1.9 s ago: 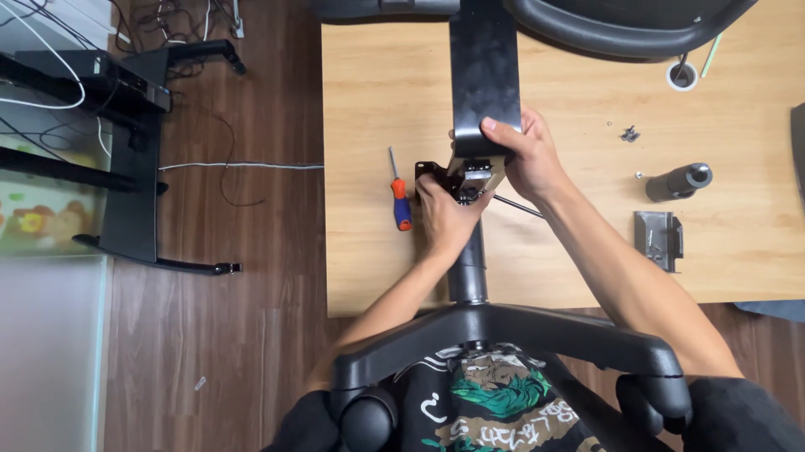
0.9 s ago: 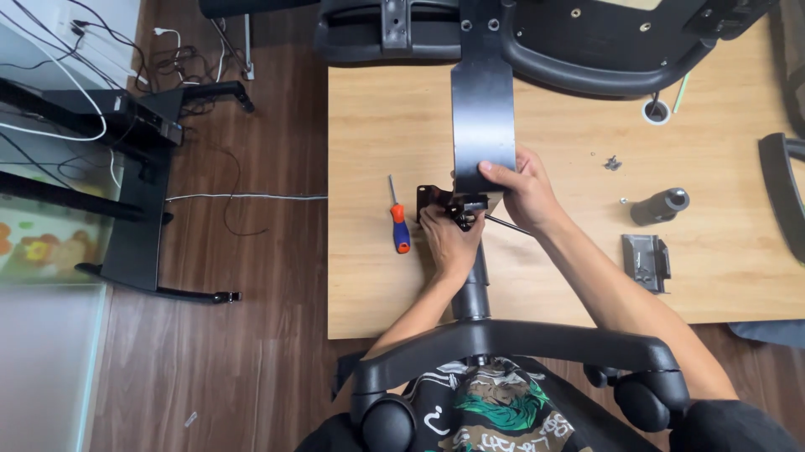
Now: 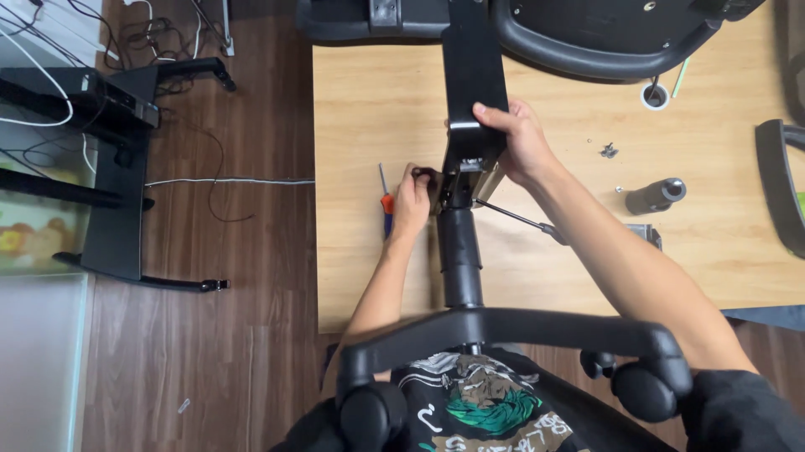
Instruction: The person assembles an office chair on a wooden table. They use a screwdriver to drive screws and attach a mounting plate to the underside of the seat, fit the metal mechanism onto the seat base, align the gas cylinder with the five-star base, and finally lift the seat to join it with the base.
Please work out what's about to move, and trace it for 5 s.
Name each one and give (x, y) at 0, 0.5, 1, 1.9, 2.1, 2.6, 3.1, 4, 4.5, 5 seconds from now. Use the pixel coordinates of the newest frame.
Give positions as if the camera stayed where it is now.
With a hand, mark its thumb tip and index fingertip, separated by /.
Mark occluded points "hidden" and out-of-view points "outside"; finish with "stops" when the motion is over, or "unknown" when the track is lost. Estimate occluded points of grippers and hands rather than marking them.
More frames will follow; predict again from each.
black bent metal backrest bracket: (474, 100) (475, 55) (471, 55) (473, 70) (472, 64) (472, 56) (475, 55) (458, 59) (458, 38) (466, 55)
five-star wheeled chair base with cylinder and mechanism: (465, 310) (466, 261) (473, 260) (478, 258) (477, 257) (476, 250) (461, 265) stops
screwdriver with orange and blue handle: (386, 203) (386, 203) (386, 203) (386, 203) (386, 203) (386, 203) (398, 211) (426, 109) (461, 95) (525, 154)
left hand: (425, 172)/(425, 171) (428, 134)/(422, 135) (480, 161)/(439, 151) (476, 159)/(440, 148) (475, 162)/(439, 151) (477, 155)/(441, 148) (405, 183)/(393, 176) (417, 66)/(434, 91) (461, 58)/(466, 66) (473, 80)/(459, 81)
right hand: (477, 106)/(465, 104) (478, 40)/(459, 50) (473, 39)/(457, 46) (473, 72)/(464, 63) (472, 61)/(464, 56) (472, 47)/(462, 43) (477, 44)/(466, 42) (462, 48)/(452, 62) (490, 41)/(480, 48) (570, 123)/(562, 146)

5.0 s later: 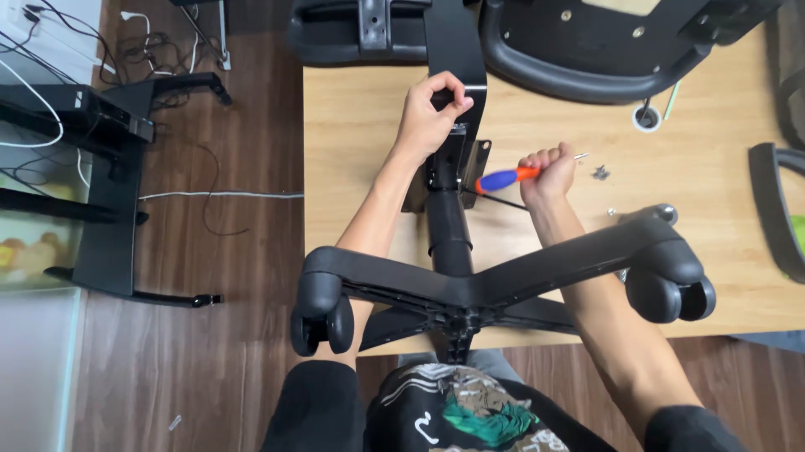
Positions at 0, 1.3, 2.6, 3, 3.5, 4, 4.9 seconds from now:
black bent metal backrest bracket: (463, 78) (442, 80) (444, 81) (440, 81) (446, 78) (454, 82) (444, 83)
screwdriver with orange and blue handle: (522, 173) (533, 172) (500, 135) (491, 142) (480, 152) stops
left hand: (470, 102)/(456, 102) (453, 99)/(430, 113) (445, 99)/(427, 103) (406, 168)/(406, 161) (431, 187)/(425, 181) (432, 180)/(432, 182) (431, 97)/(420, 87)
right hand: (566, 143)/(558, 165) (569, 159)/(561, 171) (469, 83)/(469, 86) (455, 82)/(463, 102) (459, 90)/(459, 104) (465, 93)/(470, 110) (457, 97)/(457, 108)

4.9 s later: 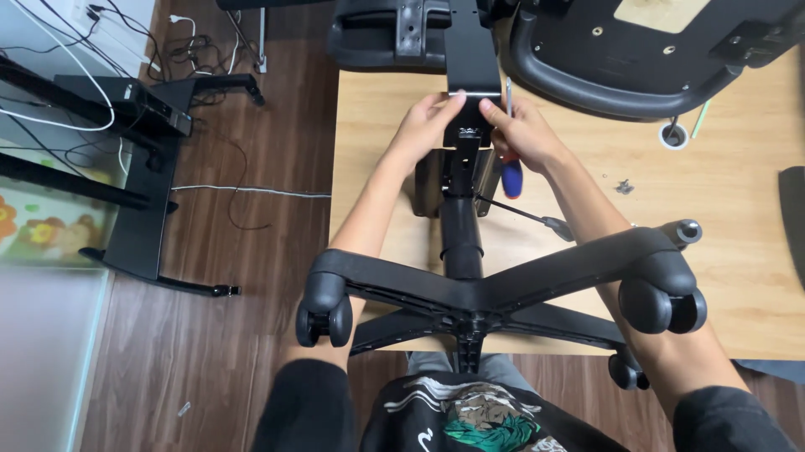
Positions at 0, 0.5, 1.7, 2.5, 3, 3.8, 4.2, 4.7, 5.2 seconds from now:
screwdriver with orange and blue handle: (511, 153) (565, 193) (512, 196) (550, 187) (537, 197) (531, 183) (543, 190) (528, 192) (539, 191)
left hand: (459, 100)/(449, 91) (478, 102)/(480, 93) (470, 101)/(473, 94) (474, 102)/(477, 97) (473, 101)/(475, 97) (474, 103)/(476, 97) (470, 102)/(473, 99) (468, 100)/(471, 97) (461, 100)/(463, 96)
right hand: (485, 101)/(484, 113) (515, 177)/(521, 182) (484, 193)/(492, 197) (491, 191)/(500, 193) (484, 199)/(494, 202) stops

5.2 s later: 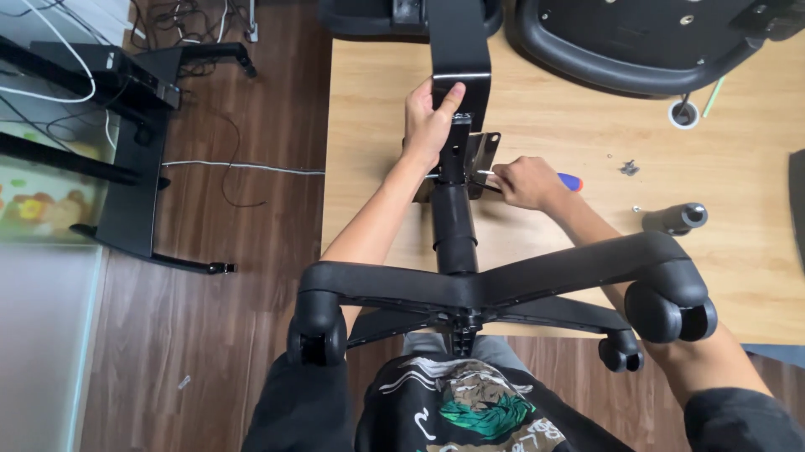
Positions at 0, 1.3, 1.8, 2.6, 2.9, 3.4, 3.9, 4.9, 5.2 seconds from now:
black bent metal backrest bracket: (460, 72) (474, 71) (473, 74) (473, 74) (476, 75) (493, 84) (480, 115) (483, 144) (475, 143)
screwdriver with orange and blue handle: (543, 180) (518, 125) (516, 128) (518, 124) (520, 126) (539, 101) (526, 127) (527, 153) (539, 122)
small silver metal pin: (433, 177) (433, 177) (439, 178) (439, 176) (440, 176) (429, 171) (438, 166) (487, 97) (485, 95)
left hand: (462, 83)/(465, 78) (434, 142)/(426, 141) (435, 179)/(432, 179) (434, 178)/(428, 174) (429, 178)/(428, 175) (411, 178)/(413, 172) (422, 170)/(425, 165) (484, 115)/(488, 123) (488, 112)/(491, 114)
right hand: (486, 181)/(498, 184) (493, 68)/(499, 91) (493, 70)/(499, 93) (492, 70)/(495, 93) (496, 71)/(500, 94) (519, 34)/(532, 68) (500, 67)/(498, 90) (501, 102)/(502, 118) (506, 98)/(513, 96)

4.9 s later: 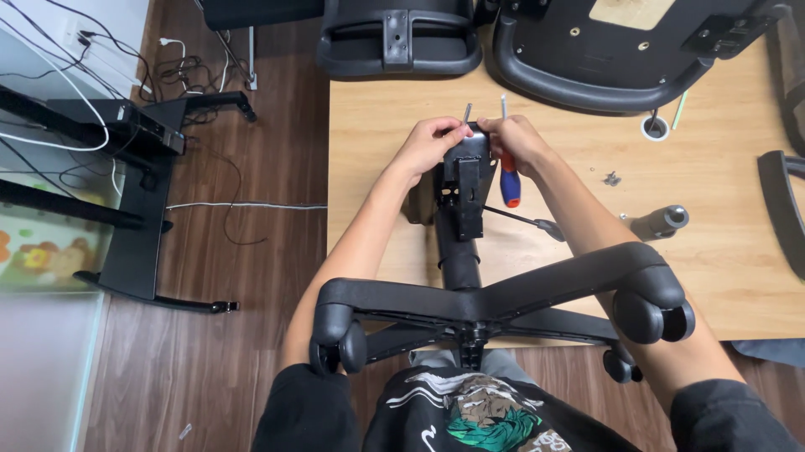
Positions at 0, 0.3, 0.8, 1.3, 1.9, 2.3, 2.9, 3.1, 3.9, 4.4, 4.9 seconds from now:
black bent metal backrest bracket: (468, 157) (460, 156) (459, 167) (463, 170) (469, 168) (469, 170) (455, 158) (453, 145) (449, 54) (396, 30) (387, 45)
five-star wheeled chair base with cylinder and mechanism: (465, 294) (465, 294) (465, 294) (465, 294) (465, 294) (465, 294) (465, 294) (465, 294) (465, 294) (465, 294) (452, 269)
screwdriver with orange and blue handle: (508, 163) (516, 133) (517, 163) (565, 174) (600, 225) (599, 207) (530, 170) (508, 165) (490, 80) (434, 59) (420, 74)
small silver metal pin: (468, 114) (467, 113) (475, 136) (539, 140) hidden hidden hidden hidden hidden hidden hidden
left hand: (467, 130)/(471, 138) (470, 127)/(473, 130) (472, 150)/(475, 134) (468, 160)/(476, 135) (474, 156)/(483, 132) (473, 155)/(481, 132) (457, 143)/(455, 122) (451, 128)/(444, 112) (433, 131)/(444, 122) (423, 125)/(402, 108) (430, 128)/(431, 143)
right hand: (481, 118)/(483, 133) (485, 113)/(491, 112) (483, 126)/(482, 130) (547, 128)/(544, 135) (588, 212)/(591, 215) (587, 195)/(597, 196) (480, 143)/(489, 156) (464, 141)/(473, 148) (456, 51)/(457, 47) (402, 33)/(403, 28) (394, 50)/(399, 50)

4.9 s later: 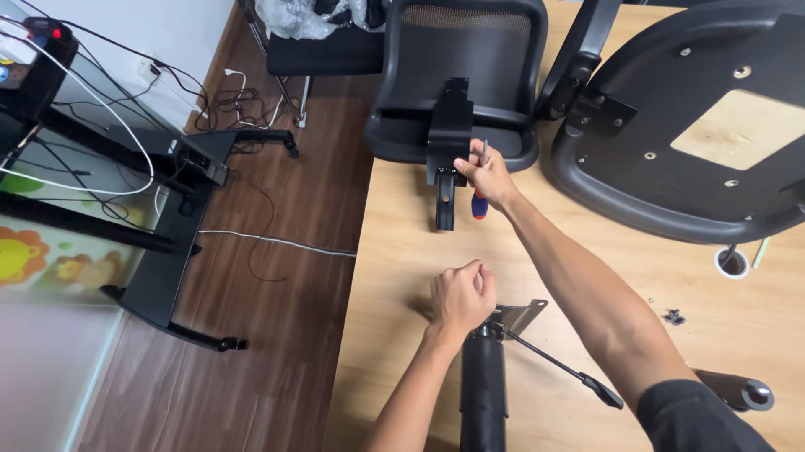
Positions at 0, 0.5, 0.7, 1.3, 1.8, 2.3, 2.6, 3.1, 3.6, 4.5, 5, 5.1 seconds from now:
five-star wheeled chair base with cylinder and mechanism: (483, 421) (481, 419) (482, 420) (473, 448) (483, 446) (491, 439) (492, 423) (492, 415) (503, 437) outside (528, 433) (539, 420)
screwdriver with orange and blue handle: (481, 188) (473, 199) (473, 199) (515, 208) (555, 320) (556, 312) (561, 305) (557, 353) (568, 349) (661, 352) (692, 334) (703, 343)
left hand: (486, 268)/(484, 282) (484, 263)/(482, 278) (483, 263)/(481, 277) (481, 268)/(479, 279) (480, 273)/(481, 280) (487, 277)/(470, 285) (474, 322)/(464, 333) (490, 322)/(502, 338) (493, 325)/(520, 355) (524, 344)/(557, 329) (607, 305)/(585, 259) (618, 290)/(596, 248)
right hand: (456, 159)/(462, 160) (451, 174)/(449, 167) (451, 171)/(449, 167) (484, 173)/(485, 167) (528, 303)/(530, 294) (528, 302)/(527, 301) (534, 296)/(533, 294) (520, 332)/(537, 341) (541, 347)/(544, 358) (616, 337)/(630, 359) (643, 309)/(638, 320) (650, 316)/(652, 311)

